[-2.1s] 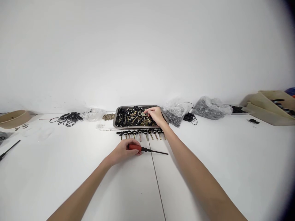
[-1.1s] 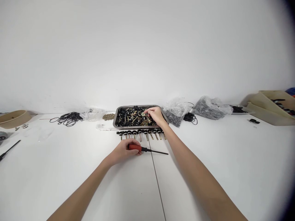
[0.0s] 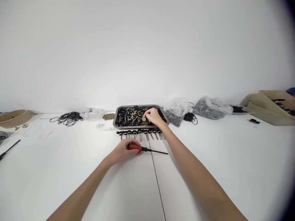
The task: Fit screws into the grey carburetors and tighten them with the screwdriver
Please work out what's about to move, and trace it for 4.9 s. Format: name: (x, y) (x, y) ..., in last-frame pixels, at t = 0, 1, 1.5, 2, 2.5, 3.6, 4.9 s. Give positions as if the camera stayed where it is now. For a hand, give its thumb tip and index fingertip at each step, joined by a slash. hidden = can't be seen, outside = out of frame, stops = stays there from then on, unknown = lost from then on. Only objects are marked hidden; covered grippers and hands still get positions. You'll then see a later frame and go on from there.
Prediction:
right hand: (148, 115)/(143, 118) (147, 118)/(143, 121) (146, 117)/(141, 120) (147, 121)/(141, 122) (140, 144)/(132, 142) (139, 144)/(135, 144) (140, 144)/(135, 145)

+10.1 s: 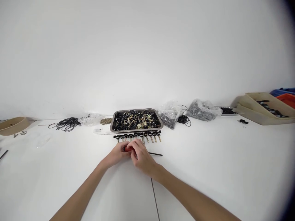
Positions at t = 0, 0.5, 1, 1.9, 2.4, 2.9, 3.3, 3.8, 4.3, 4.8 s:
red-handled screwdriver: (138, 150) (138, 150) (138, 150) (138, 150) (138, 150) (138, 150) (138, 150) (138, 150) (138, 150) (114, 128)
left hand: (133, 153)/(130, 152) (136, 153)/(134, 151) (136, 152)/(134, 150) (135, 152)/(134, 151) (135, 152)/(135, 150) (134, 152)/(135, 151) (134, 152)/(135, 151) (134, 152)/(135, 150) (134, 152)/(134, 151) (107, 129)/(109, 126)
right hand: (135, 151)/(129, 150) (137, 155)/(128, 150) (136, 154)/(127, 149) (135, 154)/(126, 149) (134, 154)/(126, 148) (135, 154)/(127, 148) (134, 154)/(126, 149) (135, 154)/(126, 149) (135, 154)/(126, 149) (133, 159)/(127, 162)

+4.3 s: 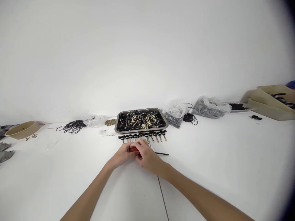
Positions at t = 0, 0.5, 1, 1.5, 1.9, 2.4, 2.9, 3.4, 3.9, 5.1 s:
red-handled screwdriver: (143, 151) (118, 129) (87, 128) (91, 130) (90, 130) (91, 129) (89, 126) (86, 131) (89, 130) (89, 130)
left hand: (139, 153)/(140, 151) (112, 131)/(113, 127) (83, 130)/(81, 130) (90, 131)/(87, 130) (90, 132)/(88, 130) (92, 131)/(89, 129) (89, 128)/(84, 125) (80, 128)/(77, 129) (85, 128)/(82, 129) (85, 127)/(82, 128)
right hand: (140, 154)/(131, 149) (139, 160)/(133, 164) (138, 156)/(134, 161) (138, 156)/(134, 162) (138, 156)/(134, 162) (138, 156)/(134, 162) (137, 157)/(134, 163) (137, 158)/(134, 163) stops

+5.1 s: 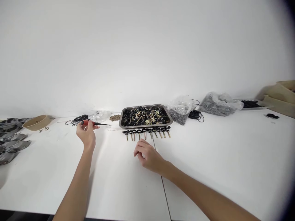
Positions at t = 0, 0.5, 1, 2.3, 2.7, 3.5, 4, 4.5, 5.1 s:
red-handled screwdriver: (95, 123) (97, 125) (106, 130) (143, 144) (142, 144) (142, 147) stops
left hand: (92, 121)/(89, 122) (92, 121)/(90, 122) (101, 122)/(100, 124) (138, 144)/(137, 140) (137, 144)/(137, 142) (128, 138)/(128, 137) (127, 140)/(124, 143) (131, 138)/(132, 136) (130, 137)/(132, 136)
right hand: (141, 152)/(137, 157) (142, 154)/(137, 159) (148, 144)/(143, 151) (169, 126)/(162, 130) (168, 127)/(162, 131) (166, 129)/(160, 134) stops

